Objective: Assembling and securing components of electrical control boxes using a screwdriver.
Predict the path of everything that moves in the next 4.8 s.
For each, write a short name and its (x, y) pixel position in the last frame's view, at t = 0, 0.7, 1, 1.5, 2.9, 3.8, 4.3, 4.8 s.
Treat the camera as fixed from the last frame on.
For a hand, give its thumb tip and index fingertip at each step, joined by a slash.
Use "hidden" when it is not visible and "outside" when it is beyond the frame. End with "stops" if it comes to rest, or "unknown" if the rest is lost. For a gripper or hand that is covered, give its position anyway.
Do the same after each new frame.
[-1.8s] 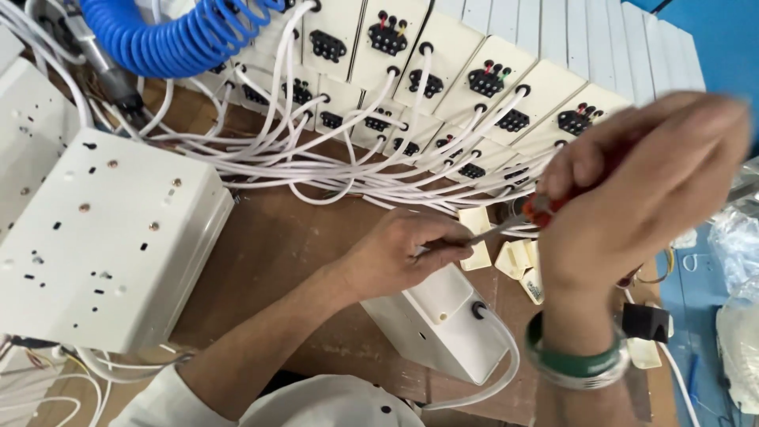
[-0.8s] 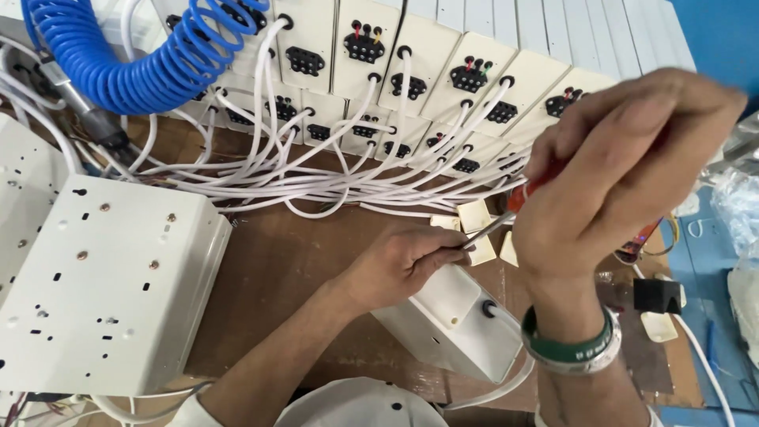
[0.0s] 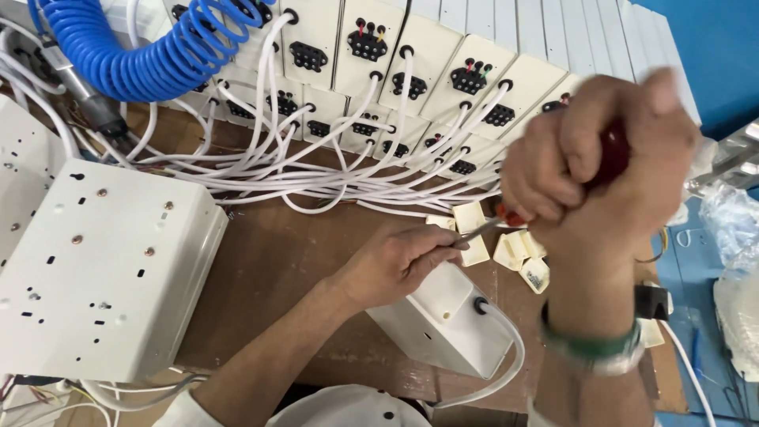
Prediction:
red-handled screwdriver: (512, 215) (514, 168) (523, 187) (530, 206) (548, 210) (552, 208) (534, 220) (517, 195)
white control box with cable: (444, 316) (442, 312) (446, 314) (450, 316) (460, 312) (463, 313) (457, 320) (454, 322)
left hand: (455, 256)/(462, 244) (446, 243)/(451, 230) (447, 248)/(452, 236) (453, 245)/(458, 233) (465, 213)/(465, 228) (464, 217)/(458, 236) (459, 220)/(454, 241) (456, 217)/(454, 239)
right hand: (642, 112)/(601, 180) (641, 91)/(583, 131) (632, 76)/(593, 160) (641, 77)/(570, 154) (642, 96)/(585, 154) (647, 57)/(601, 142) (634, 72)/(584, 156) (603, 33)/(580, 123)

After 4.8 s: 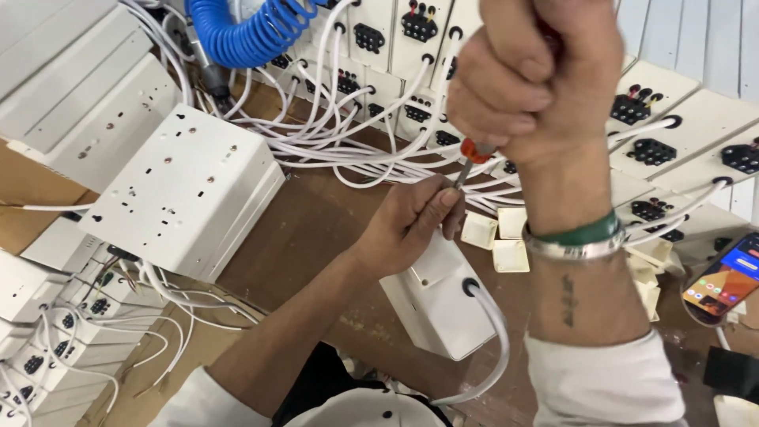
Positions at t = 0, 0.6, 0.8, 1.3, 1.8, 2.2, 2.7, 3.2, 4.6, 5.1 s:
red-handled screwdriver: (477, 149) (479, 156) (476, 157) (471, 167) (472, 162) (469, 153) (463, 151) (495, 158) (535, 175) (578, 167)
white control box with cable: (436, 297) (436, 293) (438, 293) (435, 295) (436, 297) (436, 293) (434, 292) (448, 296) (432, 314) (444, 303)
left hand: (453, 193)/(454, 219) (454, 197)/(456, 218) (456, 198)/(457, 216) (454, 203)/(458, 217) (455, 202)/(455, 220) (455, 197)/(453, 216) (454, 198)/(449, 217) (461, 215)/(455, 226) (471, 235)/(466, 235) (479, 298)/(450, 218)
right hand: outside/(540, 79) outside/(520, 99) outside/(515, 60) (603, 21)/(525, 84) (597, 27)/(521, 85) (544, 4)/(493, 93) (528, 11)/(490, 75) (563, 10)/(525, 105) (574, 172)/(552, 131) unknown

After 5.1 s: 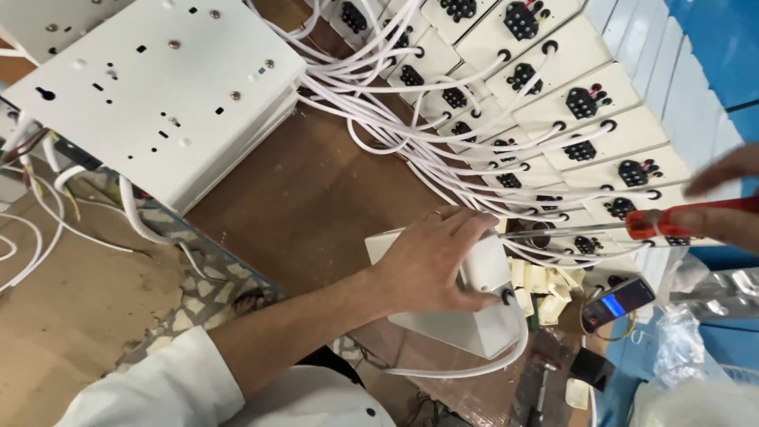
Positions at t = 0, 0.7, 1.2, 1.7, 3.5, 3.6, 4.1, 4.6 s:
red-handled screwdriver: (633, 217) (648, 215) (630, 207) (639, 207) (667, 286) (663, 280) (649, 293) (661, 304)
white control box with cable: (457, 299) (460, 297) (456, 297) (462, 295) (477, 298) (477, 296) (474, 299) (490, 307)
left hand: (493, 303)/(488, 219) (493, 293)/(488, 219) (514, 238)/(508, 231) (511, 254)/(512, 218) (483, 278)/(503, 256) (483, 277)/(502, 254) (485, 283)/(503, 256) (533, 308)/(536, 292)

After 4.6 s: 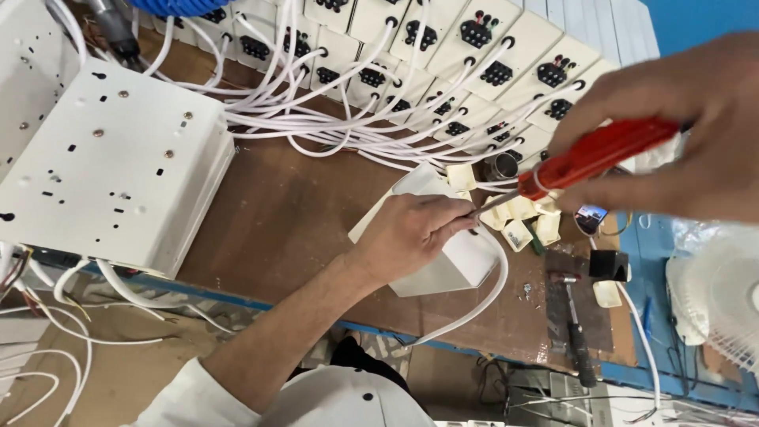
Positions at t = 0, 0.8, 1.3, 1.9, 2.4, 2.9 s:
red-handled screwdriver: (557, 174) (533, 182) (528, 183) (531, 179) (537, 181) (532, 191)
right hand: (569, 187)/(555, 159) (674, 101)/(659, 156) (687, 83)/(617, 157) (658, 142)/(655, 174) (659, 105)/(610, 163) (629, 106)/(607, 160)

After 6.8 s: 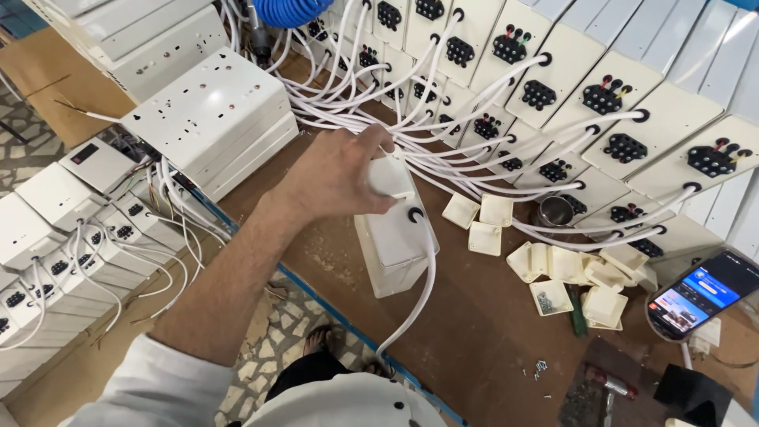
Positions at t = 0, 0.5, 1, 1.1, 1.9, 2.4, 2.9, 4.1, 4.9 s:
red-handled screwdriver: hidden hidden (521, 350) (493, 286) (400, 159) (383, 160) (354, 150) (379, 114) (388, 110)
white control box with cable: (394, 228) (394, 228) (388, 228) (383, 229) (363, 237) (365, 230) (367, 224) (354, 244) (362, 242)
left hand: (390, 198)/(386, 142) (389, 200)/(381, 144) (377, 190)/(376, 156) (369, 189)/(378, 168) (356, 223)/(367, 211) (359, 232)/(365, 207) (363, 230)/(364, 209) (367, 235)/(366, 174) (374, 232)/(374, 173)

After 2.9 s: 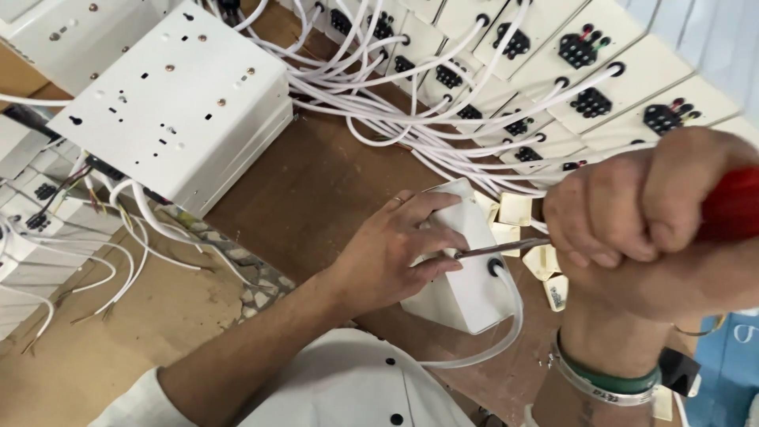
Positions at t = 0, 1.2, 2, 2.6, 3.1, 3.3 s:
red-handled screwdriver: (555, 238) (550, 174) (575, 175) (678, 295) (486, 311) (520, 324)
white control box with cable: (460, 268) (447, 293) (451, 287) (466, 285) (467, 250) (470, 245)
left hand: (454, 275)/(457, 250) (461, 281)/(461, 211) (464, 275)/(466, 207) (469, 271)/(464, 219) (476, 290)/(472, 260) (474, 288)/(472, 241)
right hand: outside/(668, 233) outside/(636, 148) outside/(642, 159) outside/(743, 291) (507, 334)/(515, 328) (561, 345)/(576, 329)

